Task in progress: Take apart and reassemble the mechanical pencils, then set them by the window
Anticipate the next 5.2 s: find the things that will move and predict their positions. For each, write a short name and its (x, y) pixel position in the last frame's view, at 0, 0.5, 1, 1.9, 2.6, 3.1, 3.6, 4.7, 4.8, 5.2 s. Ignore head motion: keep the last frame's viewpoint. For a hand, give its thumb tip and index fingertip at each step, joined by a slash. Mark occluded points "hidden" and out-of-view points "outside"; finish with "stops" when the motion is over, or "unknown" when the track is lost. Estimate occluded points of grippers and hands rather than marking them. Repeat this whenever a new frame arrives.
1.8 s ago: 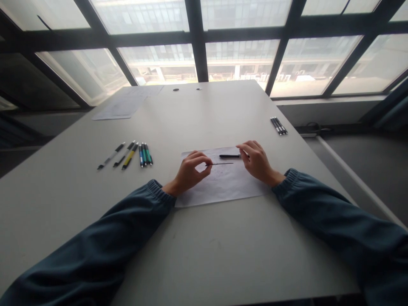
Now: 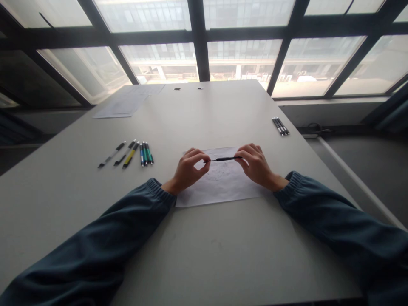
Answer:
left hand: (209, 162)/(211, 162) (210, 163)/(212, 163) (213, 163)/(214, 161) (215, 165)/(213, 162) (215, 165)/(215, 158) (211, 159)/(206, 171) (214, 164)/(212, 164) (211, 161)/(206, 171) (212, 162)/(207, 169) (213, 163)/(213, 162)

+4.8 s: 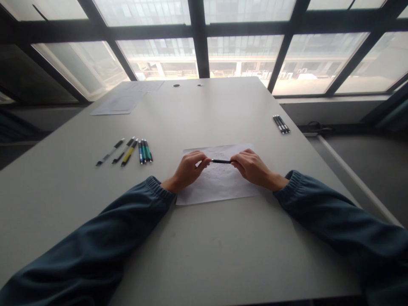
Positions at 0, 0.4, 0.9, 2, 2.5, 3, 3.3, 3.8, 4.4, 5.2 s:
black mechanical pencil body: (228, 162) (228, 161) (228, 163) (236, 153) (252, 155) (255, 157) (249, 143) (251, 154) (251, 156) (241, 160)
left hand: (212, 160)/(207, 167) (213, 161)/(212, 160) (212, 160)/(207, 169) (214, 165)/(215, 164) (209, 161)/(214, 157) (211, 168)/(217, 158) (217, 174)/(219, 161) (218, 179)/(226, 166) (219, 179)/(226, 166) (217, 167)/(218, 160)
right hand: (232, 163)/(231, 165) (232, 162)/(232, 164) (231, 164)/(231, 165) (245, 142)/(242, 147) (263, 130)/(261, 147) (255, 135)/(251, 144) (254, 134)/(245, 143) (235, 155)/(240, 159) (236, 156)/(241, 161) (235, 159)/(235, 158)

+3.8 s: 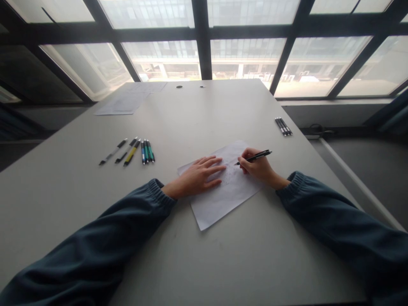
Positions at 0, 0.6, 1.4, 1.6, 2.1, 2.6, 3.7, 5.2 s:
black mechanical pencil body: (254, 157) (253, 159) (244, 163) (239, 164) (230, 155) (226, 152) (259, 140) (278, 130)
left hand: (220, 182)/(227, 169) (220, 182)/(227, 169) (219, 170)/(220, 163) (219, 170)/(219, 167) (212, 160)/(212, 159) (207, 154)/(207, 158) (212, 162)/(212, 164) (214, 164)/(214, 165)
right hand: (237, 158)/(242, 162) (238, 159)/(243, 164) (237, 162)/(237, 162) (235, 166)/(232, 164) (249, 148)/(238, 151) (245, 151)/(244, 150) (274, 147)/(270, 150) (282, 140)/(281, 142)

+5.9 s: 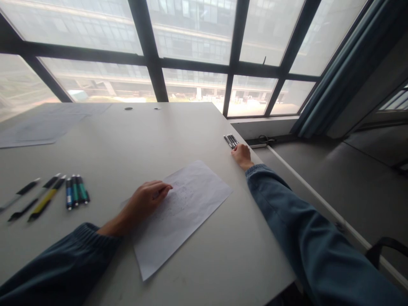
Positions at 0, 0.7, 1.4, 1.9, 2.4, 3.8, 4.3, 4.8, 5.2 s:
blue mechanical pencil: (69, 193) (69, 193) (69, 193) (69, 193) (69, 193) (60, 201) (127, 186) (172, 189) (181, 178)
left hand: (170, 189)/(172, 190) (171, 189)/(172, 191) (170, 189)/(172, 191) (172, 192)/(174, 193) (172, 200)/(179, 196) (63, 196)/(63, 193) (136, 177)/(137, 166) (172, 192)/(163, 188) (165, 187)/(167, 182)
right hand: (234, 150)/(234, 151) (235, 150)/(235, 151) (235, 149)/(235, 151) (215, 161)/(212, 161) (203, 185)/(197, 189) (203, 182)/(197, 184) (203, 181)/(196, 184) (195, 187)/(194, 187) (201, 176)/(201, 172)

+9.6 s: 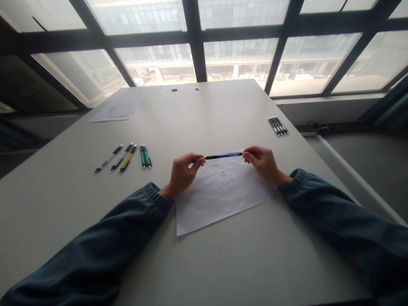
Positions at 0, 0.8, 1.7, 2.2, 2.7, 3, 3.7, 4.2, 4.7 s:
left hand: (205, 160)/(205, 159) (205, 159)/(204, 161) (204, 158)/(204, 164) (204, 158)/(204, 165) stops

